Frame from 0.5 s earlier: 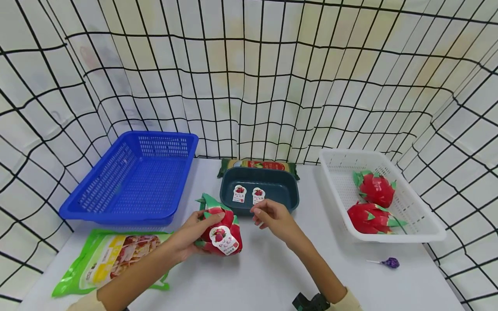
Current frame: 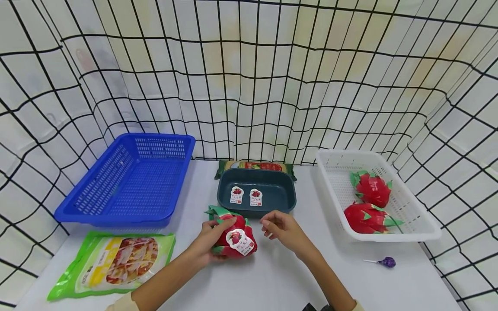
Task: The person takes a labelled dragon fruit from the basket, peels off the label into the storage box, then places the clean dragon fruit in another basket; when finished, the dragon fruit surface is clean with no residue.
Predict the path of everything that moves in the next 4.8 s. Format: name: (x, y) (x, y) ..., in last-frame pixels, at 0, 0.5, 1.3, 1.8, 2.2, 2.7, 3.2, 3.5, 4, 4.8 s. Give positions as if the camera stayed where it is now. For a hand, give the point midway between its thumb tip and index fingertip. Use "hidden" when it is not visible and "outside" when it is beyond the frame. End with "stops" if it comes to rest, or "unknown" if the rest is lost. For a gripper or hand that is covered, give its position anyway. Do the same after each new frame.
white fruit label sticker: (240, 241) (252, 234) (252, 236) (253, 237) stops
left hand: (214, 219) (220, 215) stops
right hand: (251, 222) (248, 221) (243, 225) (245, 226) (244, 228) (244, 230) (245, 231) (243, 231) (244, 232) (248, 231)

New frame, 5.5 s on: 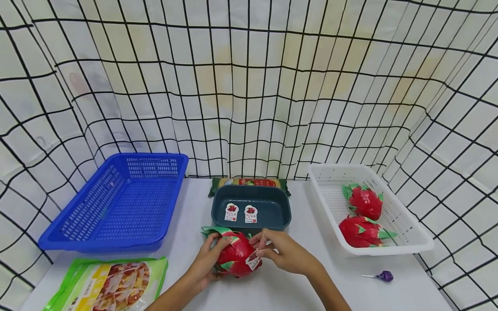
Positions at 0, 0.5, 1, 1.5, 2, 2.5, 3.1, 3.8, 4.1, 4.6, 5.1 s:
white fruit label sticker: (254, 260) (258, 257) (261, 248) (266, 220) (267, 208) (267, 211) stops
right hand: (247, 252) (256, 251) (257, 239) (263, 214) (263, 204) (264, 206) (263, 210) (265, 204) (260, 213) (256, 213) (254, 211)

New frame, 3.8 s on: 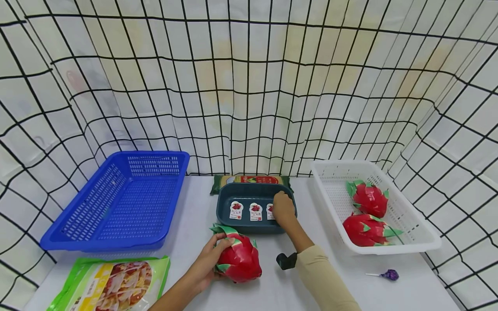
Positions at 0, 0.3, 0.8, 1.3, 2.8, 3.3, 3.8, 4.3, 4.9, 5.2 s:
red dragon fruit with green tips: (239, 257) (239, 257) (239, 257) (238, 259) (245, 260) (238, 263) (243, 245) (304, 211) (341, 198) (350, 192)
left hand: (221, 237) (221, 237) (221, 237) (219, 237) (230, 241) (216, 242) (221, 225) (284, 196) (320, 186) (338, 179)
right hand: (267, 202) (262, 211) (258, 211) (257, 209) (416, 209) (410, 217) stops

